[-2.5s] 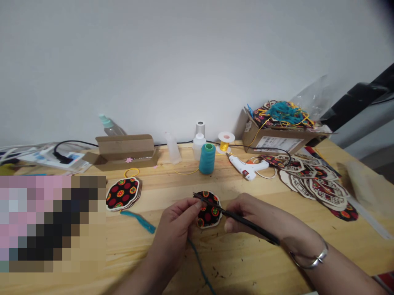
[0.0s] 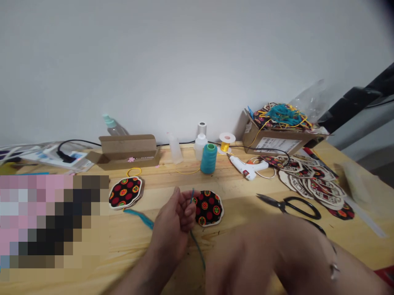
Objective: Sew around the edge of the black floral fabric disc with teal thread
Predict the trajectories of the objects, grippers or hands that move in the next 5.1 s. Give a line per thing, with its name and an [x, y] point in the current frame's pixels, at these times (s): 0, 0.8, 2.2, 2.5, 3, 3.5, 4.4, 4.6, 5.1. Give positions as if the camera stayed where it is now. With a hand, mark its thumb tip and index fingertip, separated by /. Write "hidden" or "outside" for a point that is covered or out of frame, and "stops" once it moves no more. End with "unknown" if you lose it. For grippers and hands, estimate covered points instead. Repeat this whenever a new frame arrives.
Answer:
thin teal thread bundle: [196, 244] [197, 247] [203, 238] stops
left hand: [182, 186]/[198, 194] [178, 187]/[194, 193] [202, 194]/[206, 199] [201, 195]/[205, 201] [199, 192]/[201, 194] [199, 192]/[201, 192] [199, 194]/[202, 195] [199, 194]/[201, 195] [196, 191]/[198, 190]

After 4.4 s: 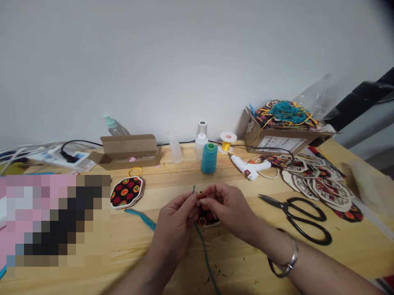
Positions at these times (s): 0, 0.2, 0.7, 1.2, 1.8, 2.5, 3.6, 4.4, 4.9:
thin teal thread bundle: [203, 240] [203, 240] [202, 240] [203, 241] [203, 241] [204, 242] [204, 242] [215, 190] [218, 186]
left hand: [199, 194]/[202, 196] [199, 194]/[201, 196] [196, 191]/[198, 191] [202, 195]/[207, 199] [203, 197]/[206, 210] [203, 197]/[206, 206] [206, 201]/[209, 212] [206, 200]/[212, 202] [210, 209]/[222, 222]
right hand: [203, 200]/[201, 200] [202, 202]/[199, 209] [205, 197]/[207, 203] [206, 192]/[206, 199] [205, 194]/[206, 200] [204, 190]/[205, 194] [204, 199]/[199, 198] [231, 170]/[229, 179] [243, 172]/[242, 179]

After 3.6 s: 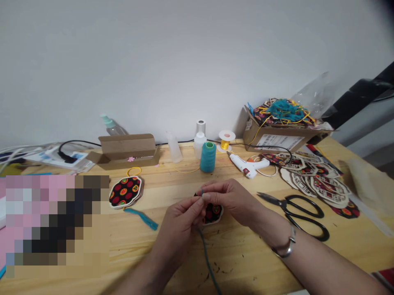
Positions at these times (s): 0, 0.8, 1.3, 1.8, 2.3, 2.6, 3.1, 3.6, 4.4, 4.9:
thin teal thread bundle: [203, 240] [213, 188] [216, 184] [207, 199] [200, 217] [203, 240] [201, 242] [200, 246] stops
left hand: [205, 199]/[208, 210] [204, 198]/[210, 201] [208, 207]/[221, 220] [211, 204]/[218, 211] [206, 199]/[209, 203] [206, 198]/[209, 199] [204, 196]/[207, 201] [207, 200]/[204, 216] [204, 196]/[205, 203] [202, 194]/[204, 199]
right hand: [202, 197]/[198, 197] [229, 169]/[228, 177] [241, 170]/[240, 177] [213, 262]/[213, 272] [227, 294]/outside outside [207, 207]/[212, 219] [197, 196]/[197, 204] [205, 193]/[204, 198] [214, 223]/[214, 204]

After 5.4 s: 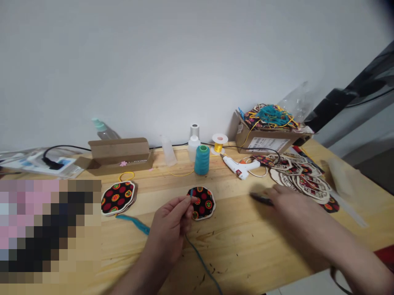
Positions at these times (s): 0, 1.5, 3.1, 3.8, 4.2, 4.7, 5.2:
black scissors: [280, 205] [280, 205] [246, 234] [246, 226] [238, 232] [231, 226] [229, 221]
thin teal thread bundle: [192, 247] [178, 241] [192, 247] stops
left hand: [195, 196]/[198, 200] [187, 196]/[189, 198] [195, 199]/[198, 204] [192, 199]/[194, 204] [194, 200]/[198, 207] [201, 204]/[205, 212] [199, 203]/[202, 212]
right hand: [277, 205]/[265, 204] [291, 53]/[214, 102] [243, 262]/[245, 259] [239, 245]/[245, 246] [229, 249]/[239, 249] [221, 243]/[233, 242] [221, 237]/[235, 240]

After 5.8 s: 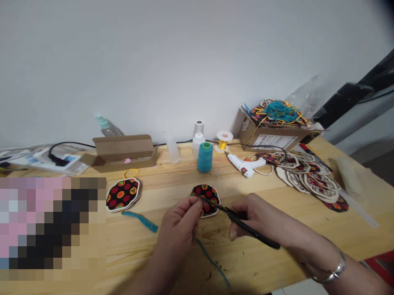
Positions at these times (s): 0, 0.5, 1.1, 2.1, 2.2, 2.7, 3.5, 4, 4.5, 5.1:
black scissors: [234, 216] [278, 227] [289, 212] stops
thin teal thread bundle: [199, 242] [197, 242] [196, 243] [202, 241] [202, 241] [195, 234] [196, 235] [201, 236] stops
left hand: [204, 200]/[206, 208] [187, 188]/[196, 194] [175, 188]/[200, 184] [208, 200]/[212, 214] [207, 199]/[210, 211] [193, 190]/[193, 193] [196, 191]/[199, 193] [198, 193]/[207, 196] [199, 193]/[207, 200] [200, 194]/[206, 199]
right hand: [228, 233]/[236, 235] [287, 233]/[284, 231] [204, 208]/[201, 201] [202, 197]/[203, 201] [203, 193]/[204, 197] [211, 205]/[212, 207] [211, 190]/[209, 196] [203, 204]/[202, 211] [204, 204]/[202, 210] [206, 194]/[203, 193]

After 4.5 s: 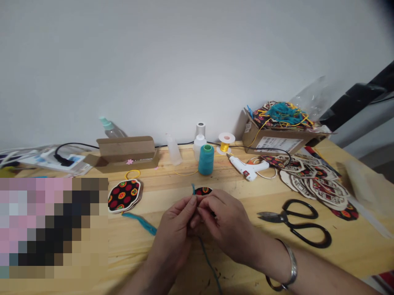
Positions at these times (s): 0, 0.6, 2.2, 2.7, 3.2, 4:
thin teal thread bundle: [201, 242] [201, 243] [213, 191] [204, 221] [199, 247] [195, 253]
left hand: [199, 196]/[207, 204] [200, 198]/[206, 203] [206, 204]/[222, 223] [207, 204]/[212, 209] [206, 204]/[208, 212] [211, 205]/[207, 220]
right hand: [204, 208]/[202, 214] [206, 198]/[203, 196] [218, 218]/[213, 226] [224, 278]/[241, 287] outside [201, 201]/[204, 206]

